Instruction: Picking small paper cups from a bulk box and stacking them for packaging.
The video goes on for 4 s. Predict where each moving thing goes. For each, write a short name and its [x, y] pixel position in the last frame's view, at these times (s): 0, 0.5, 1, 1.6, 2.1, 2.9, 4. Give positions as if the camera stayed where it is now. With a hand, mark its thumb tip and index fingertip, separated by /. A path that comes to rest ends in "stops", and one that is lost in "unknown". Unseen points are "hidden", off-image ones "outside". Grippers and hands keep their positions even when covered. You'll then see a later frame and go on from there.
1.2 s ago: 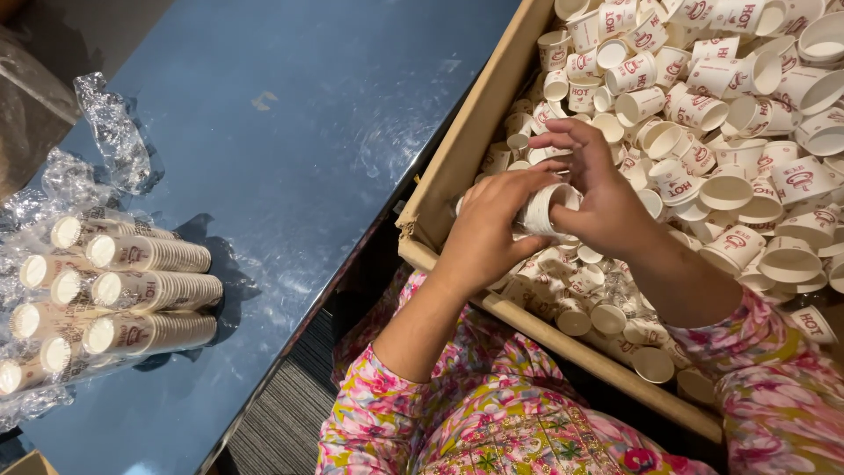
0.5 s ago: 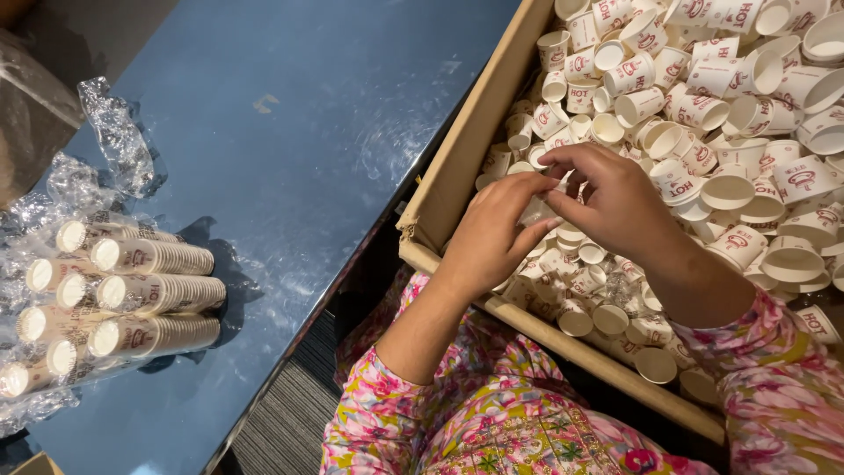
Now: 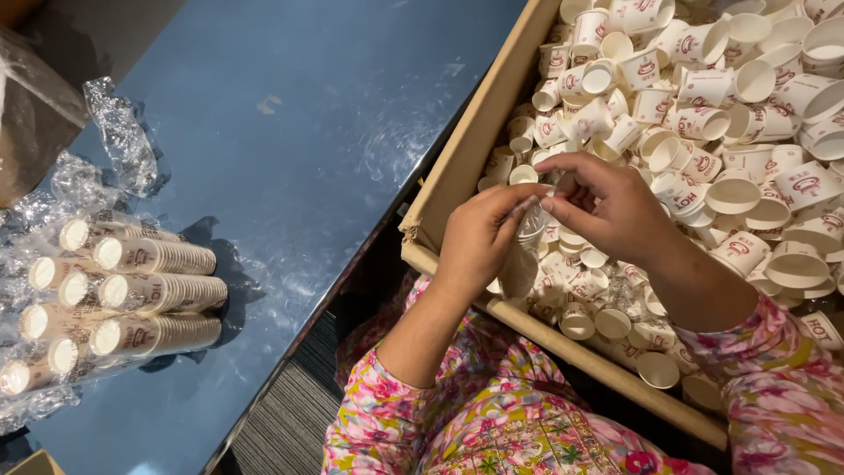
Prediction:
stack of paper cups in a clear plastic sleeve: [522, 251] [517, 249] [556, 244] [557, 269] [568, 284] [596, 258] [193, 456]
left hand: [530, 206]/[543, 189] [513, 195]/[510, 182] [560, 225]/[518, 160] [555, 232]/[537, 209] [561, 249]/[536, 213] [550, 264]/[548, 213] [230, 439]/[170, 466]
right hand: [549, 206]/[541, 171] [527, 242]/[526, 174] [565, 182]/[567, 186] [559, 203]/[559, 181] [564, 208]/[544, 195] [580, 173]/[546, 171] [332, 312]/[298, 293]

